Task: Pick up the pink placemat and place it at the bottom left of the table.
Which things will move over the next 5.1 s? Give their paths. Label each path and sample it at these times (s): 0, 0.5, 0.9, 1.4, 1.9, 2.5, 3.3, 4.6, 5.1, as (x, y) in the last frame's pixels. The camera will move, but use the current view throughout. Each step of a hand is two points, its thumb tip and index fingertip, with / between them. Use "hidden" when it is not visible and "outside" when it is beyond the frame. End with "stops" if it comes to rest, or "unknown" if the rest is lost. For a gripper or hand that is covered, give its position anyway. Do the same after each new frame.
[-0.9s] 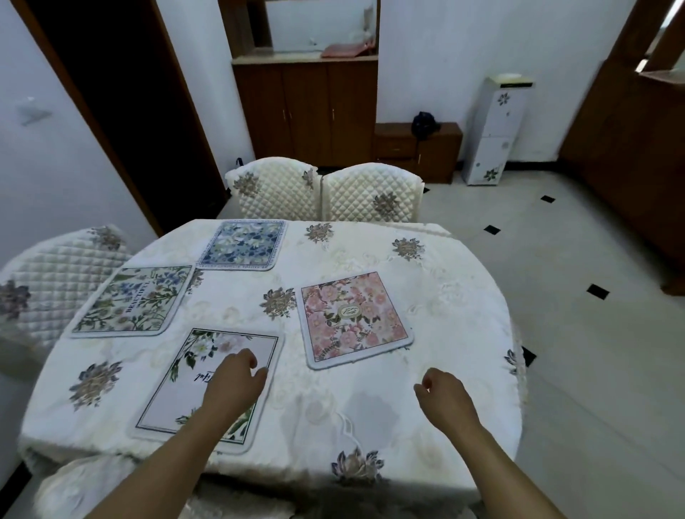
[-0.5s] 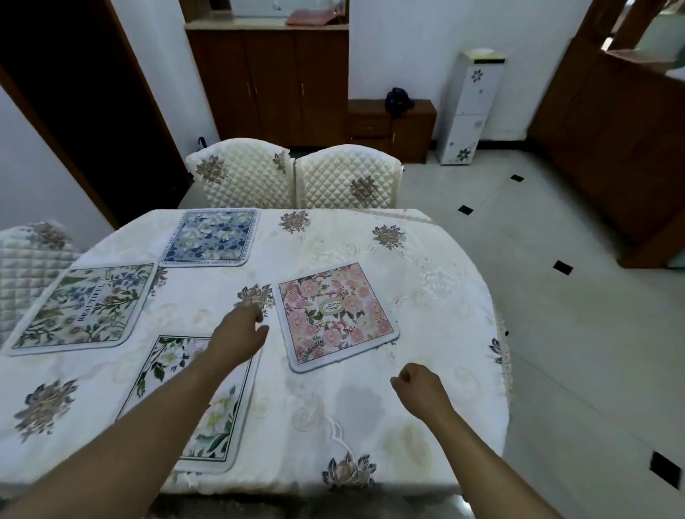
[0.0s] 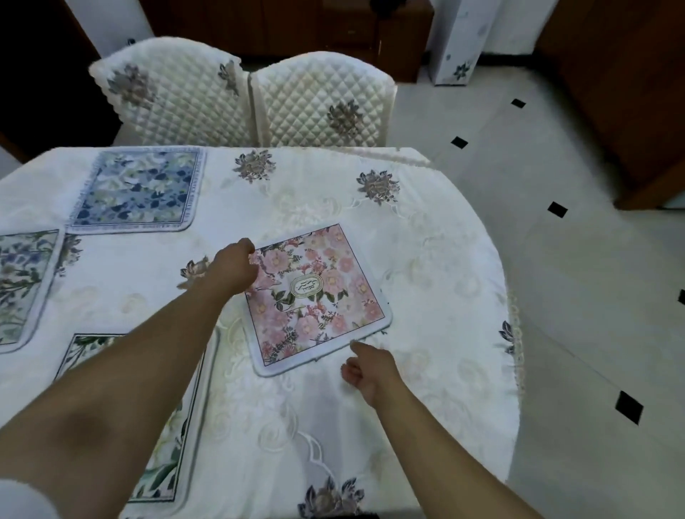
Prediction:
pink floral placemat: (307, 289) (310, 290) (322, 299) (374, 370) (533, 382) outside (588, 133) outside (351, 37)
left hand: (255, 266)/(250, 251) (263, 247)/(256, 245) (251, 276)/(247, 282) (264, 414)/(256, 423) (420, 405)/(406, 408) (617, 300)/(639, 313) (536, 140)/(548, 139) (374, 24)/(390, 13) (407, 67)/(415, 53)
right hand: (349, 348)/(351, 354) (347, 342)/(347, 347) (393, 313)/(390, 327) (475, 322)/(480, 341) (653, 351)/(657, 378) outside (637, 118)/(639, 131) outside (286, 18)/(296, 18)

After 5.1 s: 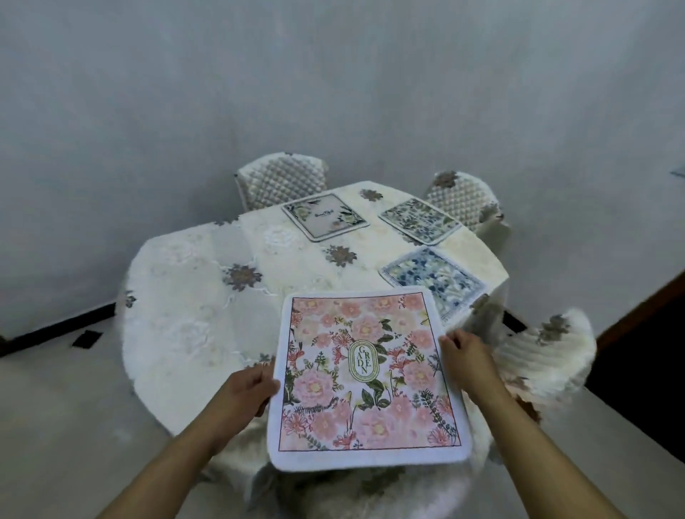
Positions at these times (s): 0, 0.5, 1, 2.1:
pink floral placemat: (364, 364) (335, 315) (328, 329) (332, 327)
left hand: (275, 382)/(272, 396) (280, 347)/(276, 356) (287, 362)/(288, 366) (327, 368)/(314, 363)
right hand: (442, 336)/(444, 355) (380, 285)/(389, 292) (360, 300)/(364, 307) (363, 336)/(362, 334)

